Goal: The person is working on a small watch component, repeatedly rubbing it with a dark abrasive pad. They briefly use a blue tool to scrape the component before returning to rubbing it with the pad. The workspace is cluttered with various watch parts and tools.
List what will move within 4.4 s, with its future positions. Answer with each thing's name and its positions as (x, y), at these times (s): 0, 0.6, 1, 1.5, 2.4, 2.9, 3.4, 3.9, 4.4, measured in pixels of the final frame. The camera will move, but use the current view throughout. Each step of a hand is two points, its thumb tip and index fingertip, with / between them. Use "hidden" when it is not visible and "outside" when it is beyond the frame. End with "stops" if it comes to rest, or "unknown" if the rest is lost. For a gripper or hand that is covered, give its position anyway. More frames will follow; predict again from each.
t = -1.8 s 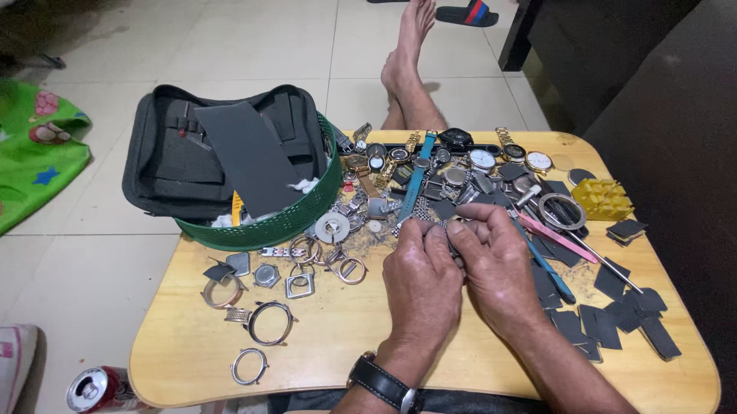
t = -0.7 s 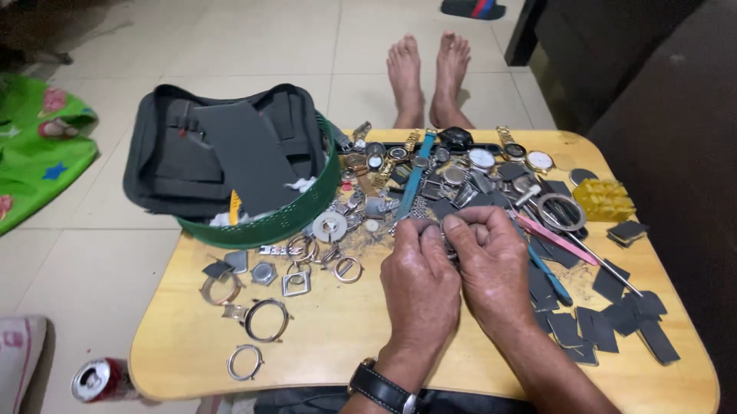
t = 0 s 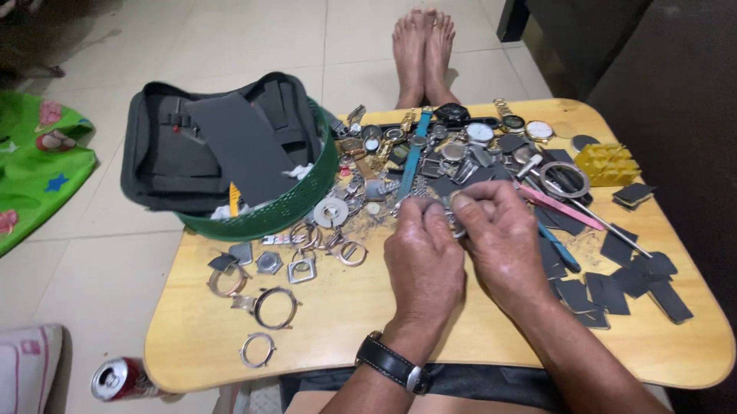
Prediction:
right hand: (461, 200)/(465, 190) (452, 203)/(453, 193) (450, 200)/(451, 196) (462, 196)/(463, 184) (459, 191)/(463, 181) (460, 187)/(464, 179) (452, 192)/(456, 185) (448, 197)/(449, 190) (458, 188)/(460, 179)

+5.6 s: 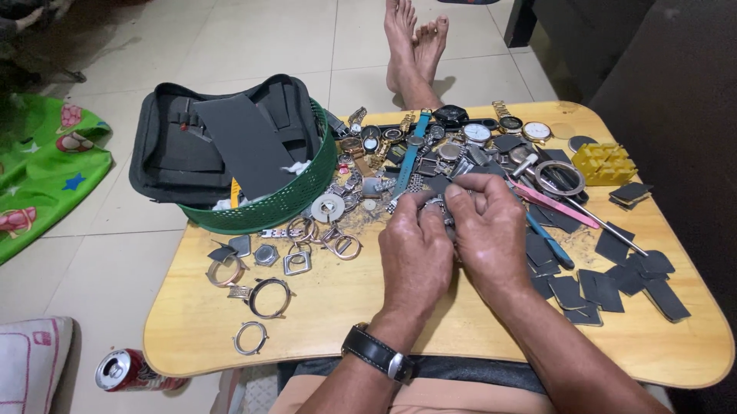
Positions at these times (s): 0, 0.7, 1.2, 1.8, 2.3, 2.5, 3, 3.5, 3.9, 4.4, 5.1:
left hand: (429, 208)/(436, 195) (407, 198)/(418, 195) (414, 198)/(423, 194) (428, 201)/(431, 199) (429, 204)/(433, 201) (407, 195)/(412, 190) (428, 200)/(431, 188) (423, 195)/(433, 200) (425, 198)/(431, 204) (433, 200)/(440, 205) (439, 204)/(444, 199)
right hand: (454, 189)/(455, 178) (438, 195)/(439, 189) (442, 197)/(441, 194) (449, 192)/(449, 190) (451, 191)/(452, 192) (448, 193)/(447, 194) (451, 182)/(447, 179) (446, 192)/(449, 176) (449, 191)/(452, 179) (452, 190)/(460, 177) (459, 178)/(465, 169)

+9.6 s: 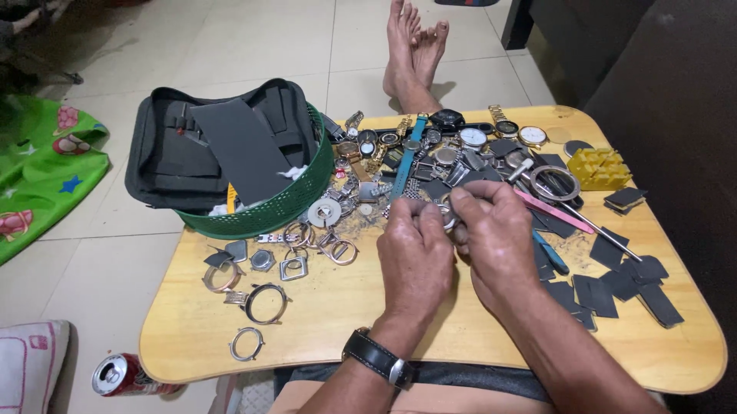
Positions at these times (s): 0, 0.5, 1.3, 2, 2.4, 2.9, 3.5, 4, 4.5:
small dark abrasive pad: (451, 204) (444, 208) (444, 217) (440, 212) (448, 205) (448, 205) (445, 205) (439, 212) (438, 202)
left hand: (422, 207)/(429, 214) (422, 204)/(434, 208) (424, 204)/(443, 212) (411, 196)/(423, 203) (431, 203)/(434, 209) (425, 202)/(434, 208) (423, 207)/(435, 203) (410, 200)/(419, 197) (419, 204)/(434, 199)
right hand: (458, 191)/(465, 185) (447, 200)/(457, 194) (446, 205)/(456, 195) (443, 205)/(440, 198) (454, 196)/(453, 187) (454, 196)/(457, 184) (450, 197)/(457, 184) (442, 204)/(452, 189) (444, 193)/(452, 181)

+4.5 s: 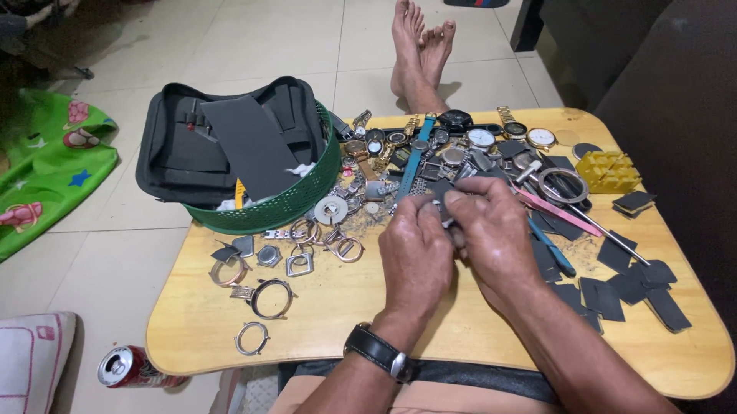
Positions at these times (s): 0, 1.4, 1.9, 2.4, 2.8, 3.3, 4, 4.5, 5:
small dark abrasive pad: (444, 205) (450, 208) (462, 200) (448, 217) (457, 206) (449, 215) (455, 210) (446, 214) (457, 201)
left hand: (425, 207)/(441, 202) (426, 203)/(430, 194) (446, 211)/(445, 208) (421, 202)/(435, 194) (432, 209)/(443, 204) (422, 209)/(432, 192) (436, 208)/(447, 209) (419, 204)/(428, 200) (437, 206)/(436, 194)
right hand: (450, 196)/(458, 184) (454, 200)/(459, 185) (469, 190)/(473, 177) (448, 212)/(460, 189) (462, 196)/(466, 183) (452, 208)/(453, 197) (456, 201)/(463, 189) (449, 205)/(457, 190) (460, 191)/(468, 182)

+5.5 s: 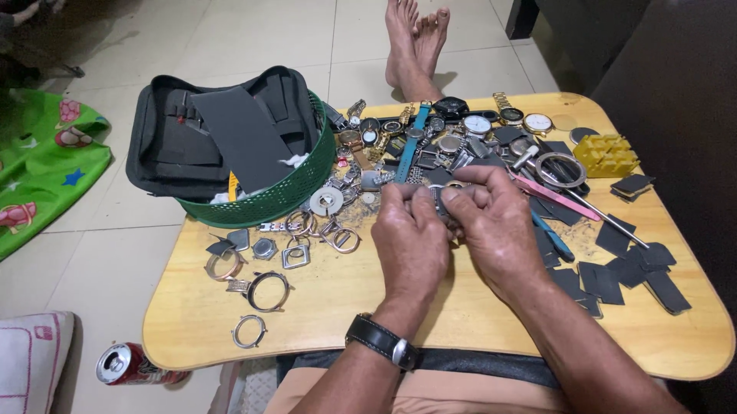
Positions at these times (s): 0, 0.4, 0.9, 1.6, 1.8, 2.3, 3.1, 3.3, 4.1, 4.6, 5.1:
silver metal watch: (436, 199) (450, 203) (447, 205) (439, 202) (434, 196) (434, 197) (428, 197) (431, 199) (423, 192) (429, 194) (416, 197)
small dark abrasive pad: (442, 202) (454, 186) (453, 191) (448, 194) (446, 195) (439, 202) (440, 202) (439, 191) (454, 216) (451, 223) (451, 223)
blue toothbrush: (537, 217) (537, 217) (537, 217) (537, 217) (537, 217) (537, 217) (537, 217) (537, 217) (537, 217) (520, 188) (461, 212)
left hand: (411, 191)/(421, 191) (429, 194)/(435, 198) (426, 196)/(436, 197) (417, 196)/(427, 193) (426, 199)/(424, 185) (418, 190)/(424, 191) (408, 192)/(423, 188) (418, 194)/(435, 196) (404, 188)/(413, 183) (417, 188)/(424, 191) (401, 188)/(411, 184)
right hand: (444, 194)/(456, 175) (458, 176)/(466, 164) (456, 181)/(463, 171) (450, 190)/(455, 182) (450, 186)/(458, 175) (435, 197)/(447, 184) (446, 195)/(439, 185) (448, 191)/(443, 178) (461, 207)/(454, 192) (527, 200)/(535, 198) (489, 228)/(484, 228)

